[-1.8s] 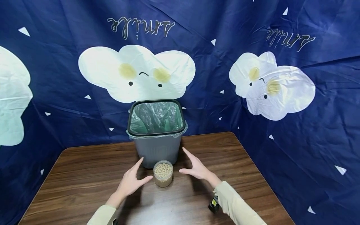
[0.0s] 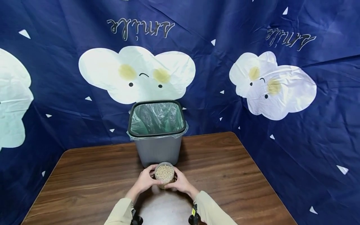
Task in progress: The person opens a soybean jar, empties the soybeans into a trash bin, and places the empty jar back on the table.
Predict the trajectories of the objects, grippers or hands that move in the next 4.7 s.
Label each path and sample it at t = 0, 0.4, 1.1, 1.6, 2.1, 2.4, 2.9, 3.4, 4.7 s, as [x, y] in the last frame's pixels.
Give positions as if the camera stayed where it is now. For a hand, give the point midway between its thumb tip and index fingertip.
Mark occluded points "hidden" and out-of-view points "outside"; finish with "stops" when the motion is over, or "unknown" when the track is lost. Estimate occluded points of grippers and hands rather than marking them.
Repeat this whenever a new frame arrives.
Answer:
clear plastic soybean jar: [165, 174] [166, 174] [170, 169] [170, 170] [169, 169] [170, 168] [168, 168] [169, 172] [169, 166]
round clear plastic lid: [164, 172] [166, 171] [168, 164] [168, 164] [167, 163] [167, 162] [165, 162] [166, 165] [166, 160]
left hand: [157, 174] [157, 173] [158, 168] [158, 166] [157, 164] [157, 164] [155, 164] [156, 167] [155, 164]
right hand: [161, 177] [163, 174] [166, 167] [166, 167] [165, 166] [164, 166] [165, 165] [164, 170] [164, 164]

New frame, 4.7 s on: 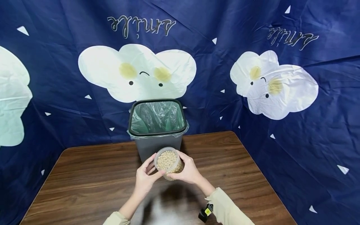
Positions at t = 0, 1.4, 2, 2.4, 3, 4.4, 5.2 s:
clear plastic soybean jar: [170, 165] [169, 176] [172, 170] [172, 167] [173, 170] [174, 167] [174, 172]
round clear plastic lid: [167, 159] [166, 168] [170, 163] [169, 162] [170, 164] [171, 161] [171, 164]
right hand: [164, 163] [164, 172] [167, 167] [167, 165] [167, 167] [169, 165] [169, 169]

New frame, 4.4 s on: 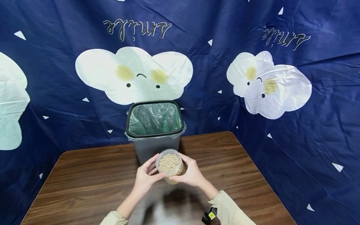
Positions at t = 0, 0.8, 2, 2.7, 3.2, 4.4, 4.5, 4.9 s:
clear plastic soybean jar: [172, 168] [171, 173] [174, 167] [179, 166] [180, 169] stops
round clear plastic lid: [169, 162] [169, 165] [161, 156] [138, 163] [124, 171] [122, 188] stops
left hand: [157, 165] [157, 167] [152, 161] [127, 167] [114, 174] [112, 191] stops
right hand: [167, 166] [167, 169] [169, 165] [175, 165] [177, 167] stops

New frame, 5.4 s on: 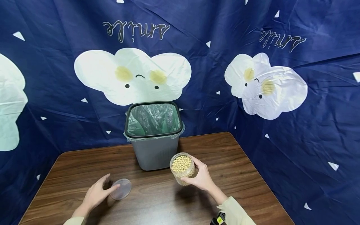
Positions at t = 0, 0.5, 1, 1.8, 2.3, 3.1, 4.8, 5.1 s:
clear plastic soybean jar: [183, 169] [186, 166] [187, 164] [195, 131] [193, 117] [186, 112] hidden [186, 107]
left hand: [108, 180] [115, 137] [124, 128] stops
right hand: [179, 168] [182, 165] [184, 162] [192, 130] [188, 117] [183, 112] unknown

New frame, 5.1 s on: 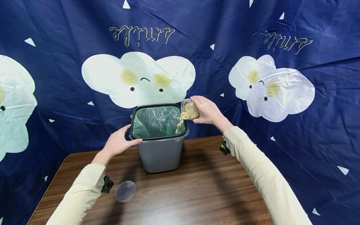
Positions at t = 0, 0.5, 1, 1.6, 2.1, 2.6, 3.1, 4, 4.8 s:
clear plastic soybean jar: [190, 109] [189, 109] [189, 108] [188, 108] [187, 109] [186, 110] [184, 111] stops
right hand: [187, 108] [187, 108] [187, 107] [185, 107] [184, 108] [183, 110] [182, 111] stops

